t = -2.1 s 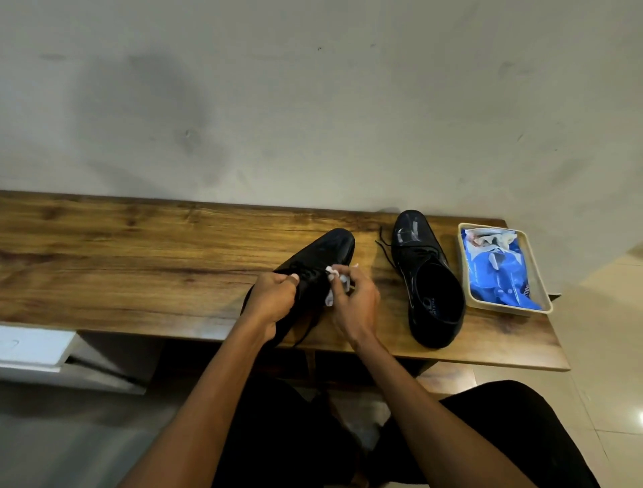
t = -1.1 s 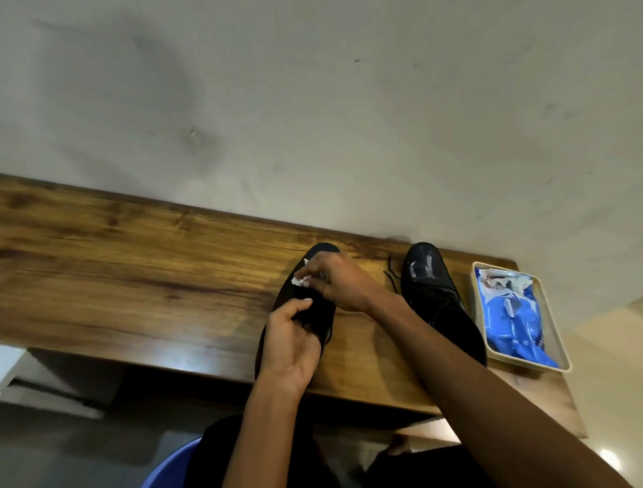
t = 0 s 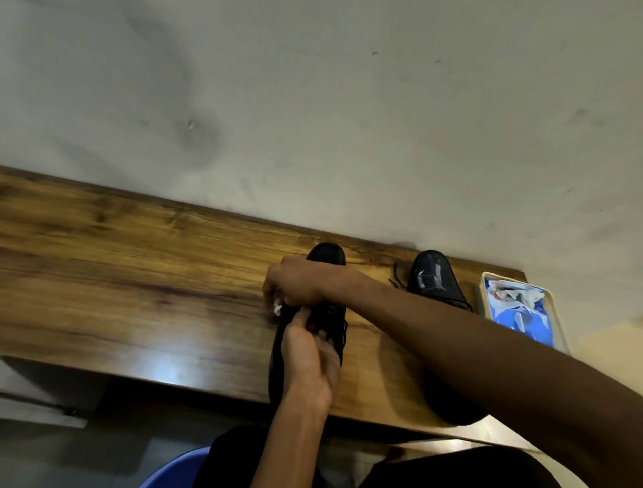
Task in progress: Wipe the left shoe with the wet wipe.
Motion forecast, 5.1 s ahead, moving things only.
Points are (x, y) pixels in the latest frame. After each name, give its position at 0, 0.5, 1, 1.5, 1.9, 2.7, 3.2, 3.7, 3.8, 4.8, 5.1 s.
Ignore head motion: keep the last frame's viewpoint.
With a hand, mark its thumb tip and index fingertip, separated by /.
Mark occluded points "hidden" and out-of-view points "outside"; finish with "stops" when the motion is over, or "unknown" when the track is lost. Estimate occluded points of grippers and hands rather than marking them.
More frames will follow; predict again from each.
black lace-up dress shoe: (313, 314) (316, 306) (318, 307) (318, 305) (318, 306) (317, 305) (314, 302) (332, 289) (335, 293) (323, 298) (318, 302)
crumpled white wet wipe: (277, 305) (325, 244) (313, 253) (353, 262) (342, 258) (355, 282) (347, 314) (356, 231) (355, 240) (327, 219) (345, 296)
left hand: (309, 307)/(324, 294) (315, 306)/(323, 300) (313, 304)/(321, 299) (311, 302)/(317, 295) (313, 300)/(323, 292) (311, 300)/(319, 294) (301, 297)/(315, 287) (300, 292)/(319, 280) (303, 295)/(321, 284) (289, 302)/(296, 294) (285, 300)/(295, 292)
right hand: (281, 296)/(271, 299) (328, 240)/(326, 239) (322, 249)/(317, 248) (370, 265)/(361, 252) (335, 253)/(337, 254) (353, 273)/(352, 275) (348, 303)/(343, 311) (358, 219)/(359, 212) (358, 240)/(358, 231) (337, 216)/(330, 208) (346, 296)/(341, 281)

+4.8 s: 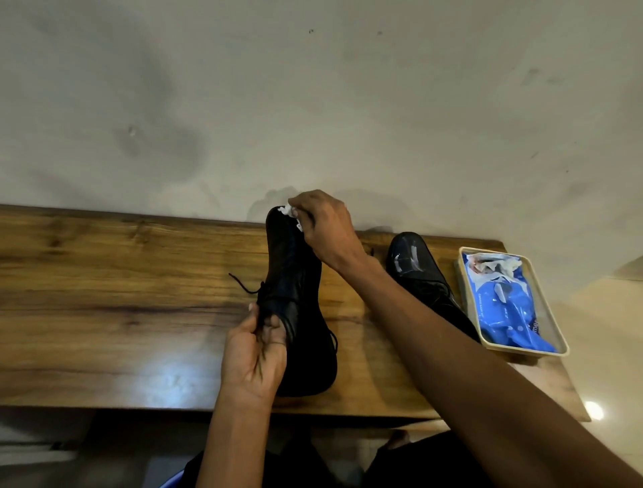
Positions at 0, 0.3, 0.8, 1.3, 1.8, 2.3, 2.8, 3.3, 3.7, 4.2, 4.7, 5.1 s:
black lace-up dress shoe: (295, 297) (292, 303) (301, 310) (294, 305) (303, 296) (336, 306) (325, 314) (315, 312) (308, 311) (299, 312) (292, 309) (289, 304)
crumpled white wet wipe: (291, 214) (318, 292) (333, 355) (319, 301) (345, 349) (365, 343) (353, 352) (346, 356) (344, 361) (339, 336) (308, 342) (301, 323)
left hand: (261, 306)/(266, 297) (256, 304)/(265, 295) (298, 303)/(305, 298) (289, 295)/(302, 289) (300, 289)/(303, 283) (370, 302)/(361, 294) (328, 367)/(327, 358) (314, 372)/(310, 360) (313, 369)/(307, 360) (319, 370)/(295, 333) (316, 367)/(281, 324) (329, 363)/(280, 310)
right hand: (301, 210)/(294, 202) (319, 292)/(312, 278) (329, 351)/(323, 334) (320, 307)/(318, 289) (344, 347)/(338, 329) (360, 336)/(358, 323) (350, 338)/(348, 329) (342, 344)/(341, 331) (341, 350)/(335, 344) (339, 330)/(335, 312) (298, 335)/(291, 326) (294, 313)/(292, 306)

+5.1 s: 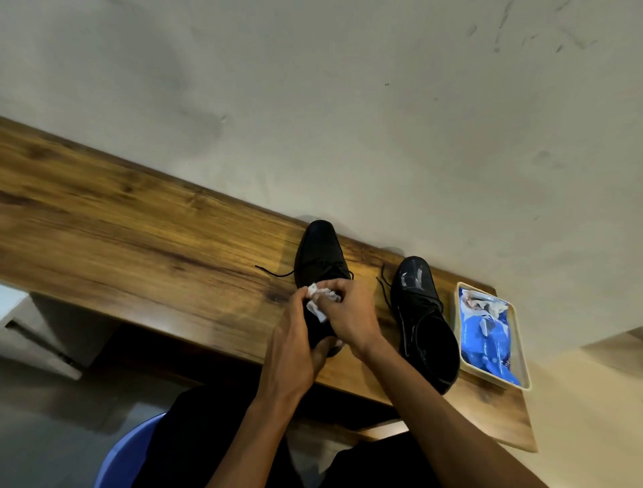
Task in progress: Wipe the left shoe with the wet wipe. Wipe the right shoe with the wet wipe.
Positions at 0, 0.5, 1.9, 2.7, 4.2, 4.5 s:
black dress shoe with white smears: (423, 323) (423, 323) (423, 323) (423, 323) (415, 314) (410, 311)
crumpled white wet wipe: (320, 301) hidden (331, 346) (454, 328) (430, 317) (427, 313)
left hand: (336, 336)/(308, 284) (338, 335)/(321, 315) (323, 329)/(320, 325) (429, 347)/(430, 337) (457, 336)/(428, 325) (428, 297)/(438, 305)
right hand: (317, 291)/(315, 286) (339, 291)/(339, 289) (330, 349)/(336, 343) (452, 340)/(462, 328) (439, 331)/(431, 316) (436, 323)/(425, 309)

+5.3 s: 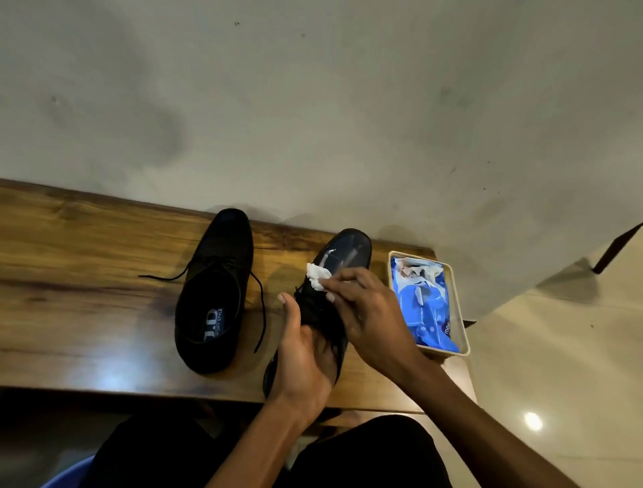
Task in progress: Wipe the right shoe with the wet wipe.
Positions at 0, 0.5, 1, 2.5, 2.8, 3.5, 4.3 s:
black dress shoe with white smears: (321, 307) (310, 301) (280, 307) hidden hidden (294, 314) (293, 304)
crumpled white wet wipe: (318, 276) (325, 256) (316, 255) (301, 269) (309, 260) (318, 257) (315, 257)
left hand: (292, 291)/(335, 287) (290, 281)/(328, 281) (320, 294)/(347, 323) unknown
right hand: (333, 296)/(323, 280) (342, 271)/(332, 258) (344, 271)/(324, 254) (345, 270)/(309, 266) (343, 269)/(312, 257) (347, 267)/(325, 257) (344, 268)/(321, 256)

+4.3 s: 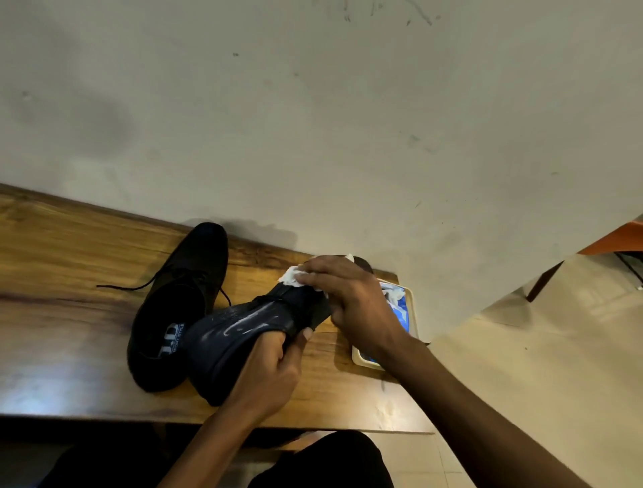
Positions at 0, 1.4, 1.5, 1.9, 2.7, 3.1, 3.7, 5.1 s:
black dress shoe with white smears: (269, 322) (289, 298) (294, 300) (291, 296) (281, 297) (277, 296) (281, 301) (296, 311)
crumpled white wet wipe: (293, 277) (285, 287) (307, 251) (267, 291) (305, 329) (304, 305) (324, 317) (322, 235)
left hand: (309, 329)/(294, 359) (215, 276)/(293, 274) (224, 273)/(295, 275) (228, 280)/(305, 291) (212, 280)/(288, 273) (234, 283)/(302, 281) (225, 276)/(297, 274) (241, 273)/(300, 281)
right hand: (321, 289)/(298, 277) (314, 308)/(294, 291) (332, 273)/(320, 255) (281, 321)/(271, 299) (300, 330)/(296, 303) (289, 326)/(289, 309) (331, 290)/(322, 286) (337, 272)/(322, 245)

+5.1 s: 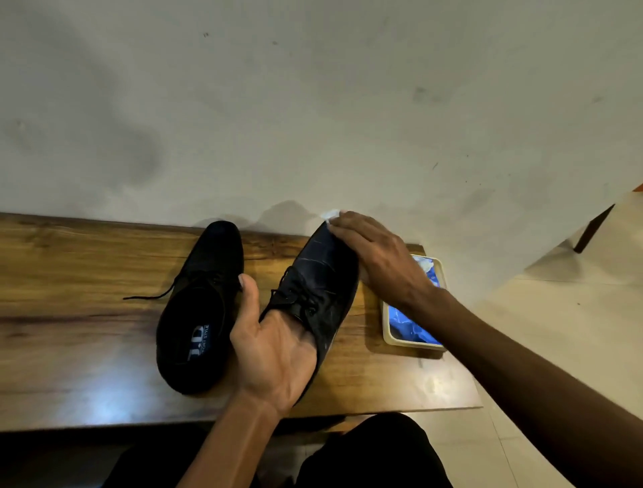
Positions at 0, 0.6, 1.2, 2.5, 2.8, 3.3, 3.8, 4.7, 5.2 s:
black dress shoe with white smears: (312, 300) (308, 295) (302, 301) (287, 306) (289, 296) (309, 280) (299, 291) (297, 315) (286, 328)
crumpled white wet wipe: (332, 215) (323, 251) (302, 267) (285, 263) (353, 210) (376, 211) (320, 262) (290, 327) (287, 384)
left hand: (248, 269)/(314, 267) (252, 273)/(313, 265) (259, 274)/(315, 267) (345, 302)/(328, 334) (332, 296)/(337, 286) (291, 277)/(315, 257) (260, 270)/(306, 260) (277, 292)/(309, 323) (255, 312)/(281, 321)
right hand: (354, 252)/(333, 226) (326, 288)/(290, 248) (332, 285)/(298, 263) (328, 286)/(297, 261) (373, 220)/(356, 205) (386, 223)/(376, 191) (335, 305)/(313, 276) (300, 364)/(280, 344) (296, 421)/(275, 400)

